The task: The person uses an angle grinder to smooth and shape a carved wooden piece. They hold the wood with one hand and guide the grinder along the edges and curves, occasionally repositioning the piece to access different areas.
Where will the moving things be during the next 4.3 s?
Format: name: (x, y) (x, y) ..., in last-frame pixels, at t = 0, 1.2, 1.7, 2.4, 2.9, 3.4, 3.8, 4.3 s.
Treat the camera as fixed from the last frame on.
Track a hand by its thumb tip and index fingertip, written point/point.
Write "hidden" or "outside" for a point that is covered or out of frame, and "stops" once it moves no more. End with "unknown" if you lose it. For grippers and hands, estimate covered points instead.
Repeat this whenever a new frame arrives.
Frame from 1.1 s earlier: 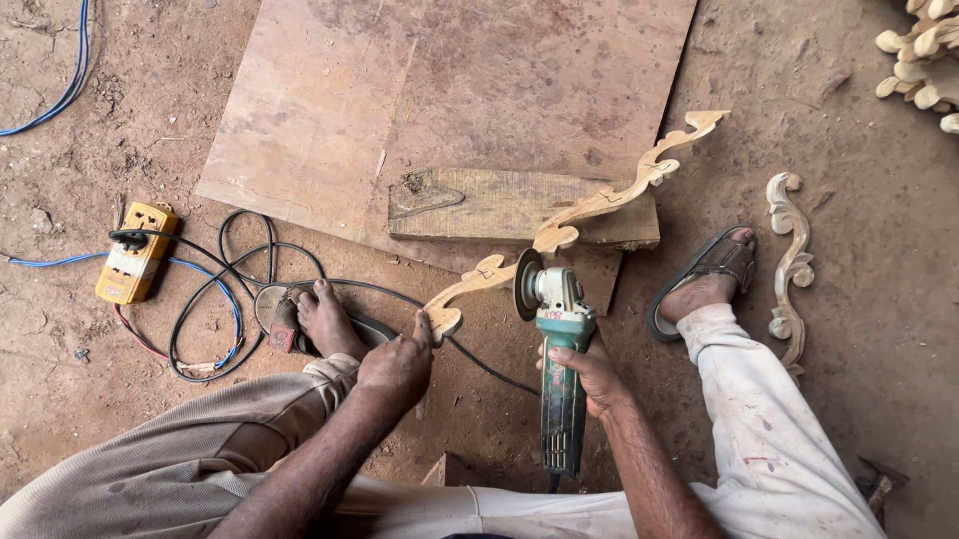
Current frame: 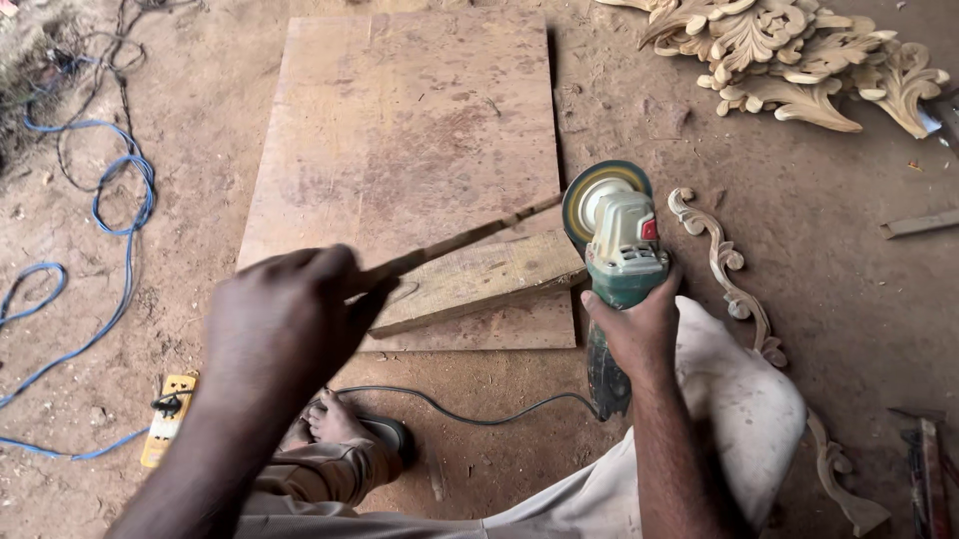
green angle grinder: (623, 266) (560, 275) (550, 275) (549, 280) (556, 294) (485, 309) stops
long carved wooden scroll piece: (437, 250) (537, 249) (525, 254) (506, 260) (445, 268) (402, 304) (399, 310) (405, 313)
left hand: (390, 288)/(342, 303) (491, 318)/(470, 325) (475, 332)/(468, 333) (465, 339)/(456, 338) (356, 374)/(325, 387) (277, 438)/(259, 438) (279, 455)/(267, 443) (286, 470)/(271, 456)
right hand: (587, 299)/(656, 256) (543, 312)/(600, 261) (535, 316)/(589, 263) (534, 320)/(586, 266) (532, 321)/(576, 274) (476, 344)/(510, 287) stops

